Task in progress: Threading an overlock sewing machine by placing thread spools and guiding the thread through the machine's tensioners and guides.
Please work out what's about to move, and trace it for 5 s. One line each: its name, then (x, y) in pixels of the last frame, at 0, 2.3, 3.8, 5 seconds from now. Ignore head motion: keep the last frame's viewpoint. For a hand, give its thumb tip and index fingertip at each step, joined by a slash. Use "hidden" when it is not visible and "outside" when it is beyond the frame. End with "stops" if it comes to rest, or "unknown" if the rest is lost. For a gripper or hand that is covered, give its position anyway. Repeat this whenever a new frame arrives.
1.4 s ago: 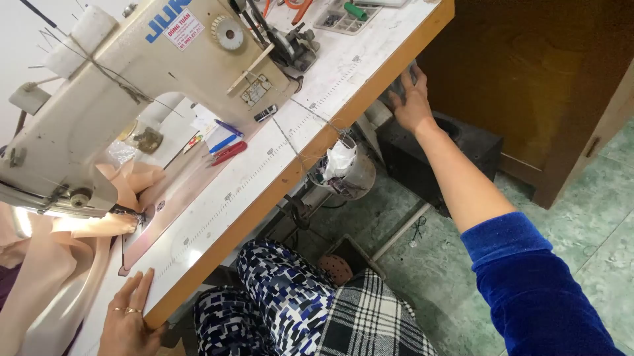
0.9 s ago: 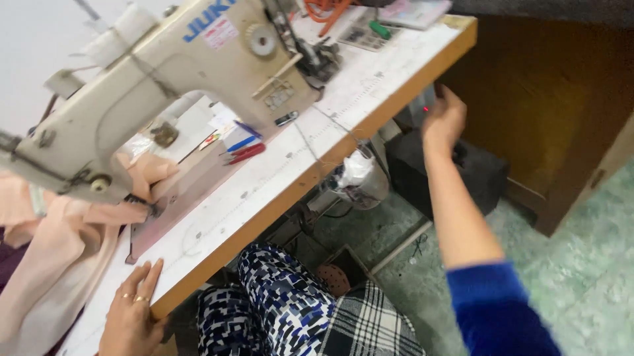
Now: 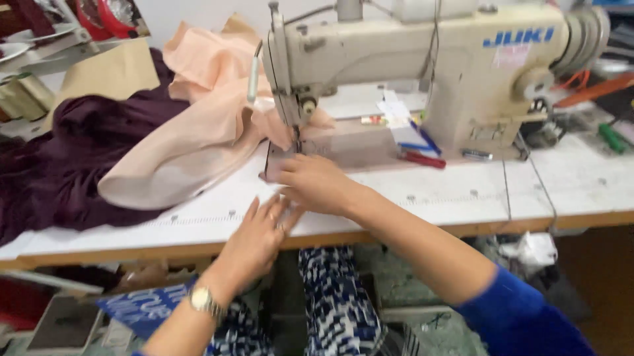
blue and red thread snips: hidden outside (11, 220) (12, 196)
left hand: (271, 248)/(294, 217) (5, 187)/(9, 175) outside outside

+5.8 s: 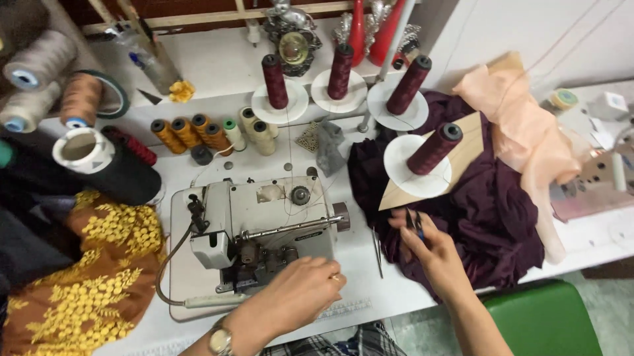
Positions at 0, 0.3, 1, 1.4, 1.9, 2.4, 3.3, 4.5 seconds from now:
blue and red thread snips: (416, 226) (398, 177) (415, 123) (458, 145) (444, 164) (415, 195) (350, 202) (303, 144)
left hand: (337, 303)/(338, 290) (304, 306)/(305, 296) (346, 202)/(349, 210) (334, 170)/(331, 178) (362, 191)/(339, 187) (312, 183)/(324, 168) (288, 153)/(282, 163) (294, 225)/(300, 225)
right hand: (402, 231)/(392, 225) (390, 184)/(378, 174) (408, 138)/(404, 155) (440, 154)/(431, 179) (431, 172)/(415, 189) (405, 200)/(392, 217) (331, 204)/(330, 209) (287, 157)/(289, 177)

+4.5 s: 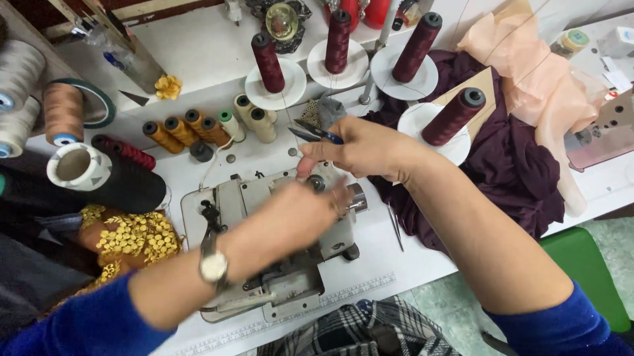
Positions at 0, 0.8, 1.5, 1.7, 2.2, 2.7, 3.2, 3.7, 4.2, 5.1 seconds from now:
blue and red thread snips: (317, 133) (379, 145) (314, 176) (311, 157) (311, 142) (358, 141) (353, 166) (387, 195) (388, 172) (279, 137)
left hand: (316, 218)/(321, 216) (282, 216)/(286, 210) (299, 166)/(291, 166) (295, 163)/(291, 159) (297, 226)/(315, 217) (305, 181)/(289, 187) (328, 177)/(302, 180) (349, 188)/(329, 195) (307, 163)/(295, 168) (257, 83)/(243, 105)
right hand: (302, 150)/(307, 171) (351, 152)/(383, 182) (297, 186)/(305, 205) (296, 170)/(292, 192) (295, 158)/(290, 178) (337, 162)/(372, 174) (344, 195)/(337, 184) (370, 210)/(368, 204) (363, 200)/(355, 179) (251, 159)/(241, 170)

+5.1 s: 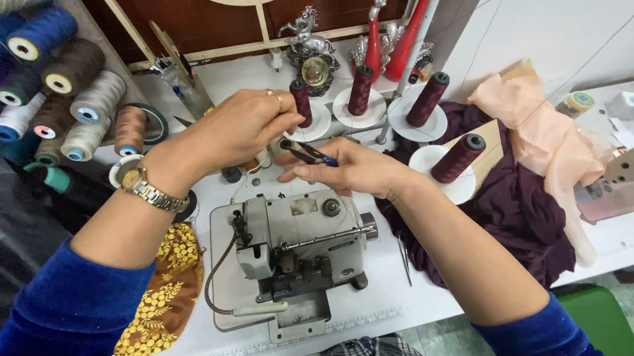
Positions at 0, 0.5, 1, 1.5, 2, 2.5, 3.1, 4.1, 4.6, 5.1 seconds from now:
blue and red thread snips: (312, 154) (311, 116) (298, 129) (381, 153) (413, 186) (357, 194) (326, 191) (318, 189) stops
left hand: (299, 115)/(285, 131) (255, 172)/(237, 160) (308, 217)/(312, 200) (318, 203)/(280, 213) (313, 187)/(285, 197) (308, 181)/(289, 191) stops
right hand: (291, 168)/(280, 177) (289, 130)/(288, 162) (277, 141)/(283, 169) (365, 164)/(379, 190) (403, 211)/(419, 186) (362, 193)/(371, 209) (322, 192)/(329, 192) (319, 186)/(326, 191) (309, 191)/(319, 193) (311, 193)/(319, 190)

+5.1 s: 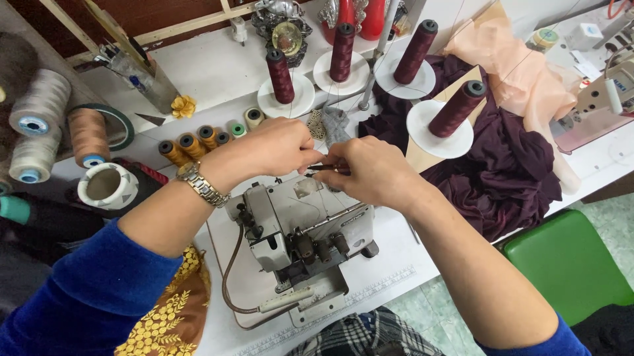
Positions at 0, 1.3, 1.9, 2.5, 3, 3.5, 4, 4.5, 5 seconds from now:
blue and red thread snips: (327, 168) (429, 195) (411, 196) (413, 196) (410, 194) (349, 161) (246, 192) (265, 198) (261, 175)
maroon thread spool: (279, 77) (279, 77) (279, 77) (284, 77) (238, 46) (216, 190) (231, 218) (223, 214) (215, 218)
left hand: (313, 157)/(299, 176) (335, 191)/(328, 217) (273, 63)/(264, 41) (295, 62)/(268, 61) (251, 46)/(219, 31) (199, 183)/(186, 174) (234, 219)/(211, 202) (224, 208)/(214, 179) (193, 204)/(197, 183)
right hand: (324, 175)/(330, 169) (409, 195)/(403, 223) (393, 195)/(390, 217) (394, 194)/(392, 217) (390, 193)/(388, 217) (309, 169)/(313, 184) (236, 201)/(237, 189) (237, 211)/(247, 228) (230, 196)/(243, 214)

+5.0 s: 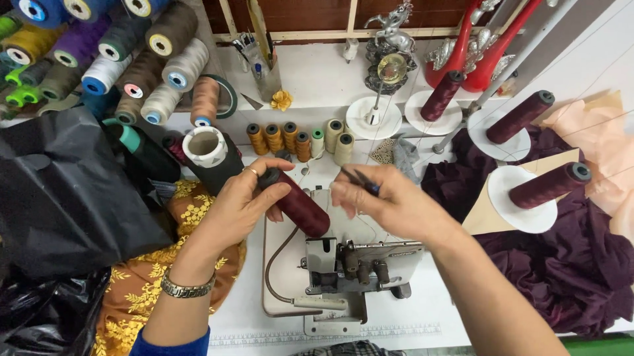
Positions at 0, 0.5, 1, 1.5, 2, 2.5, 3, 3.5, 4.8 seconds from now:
blue and red thread snips: (362, 181) (383, 197) (345, 249) (406, 166) (362, 194) (360, 191) (381, 194) (361, 194) (366, 196)
maroon thread spool: (294, 203) (283, 184) (251, 122) (305, 239) (308, 188) (314, 165) (307, 131) (312, 146) (319, 183)
left hand: (286, 185)/(292, 169) (247, 140)/(266, 162) (219, 131)/(253, 134) (296, 204)/(308, 200) (311, 168)/(305, 159) (309, 157)/(295, 150) (286, 139)/(277, 140) (293, 142)/(287, 147) (309, 160)/(303, 161)
right hand: (331, 190)/(332, 208) (360, 201)/(351, 213) (337, 259)/(344, 260) (370, 175)/(366, 193) (344, 197)/(345, 204) (343, 191)/(345, 197) (358, 176)/(362, 174) (349, 186)/(351, 176) (360, 185)/(353, 176)

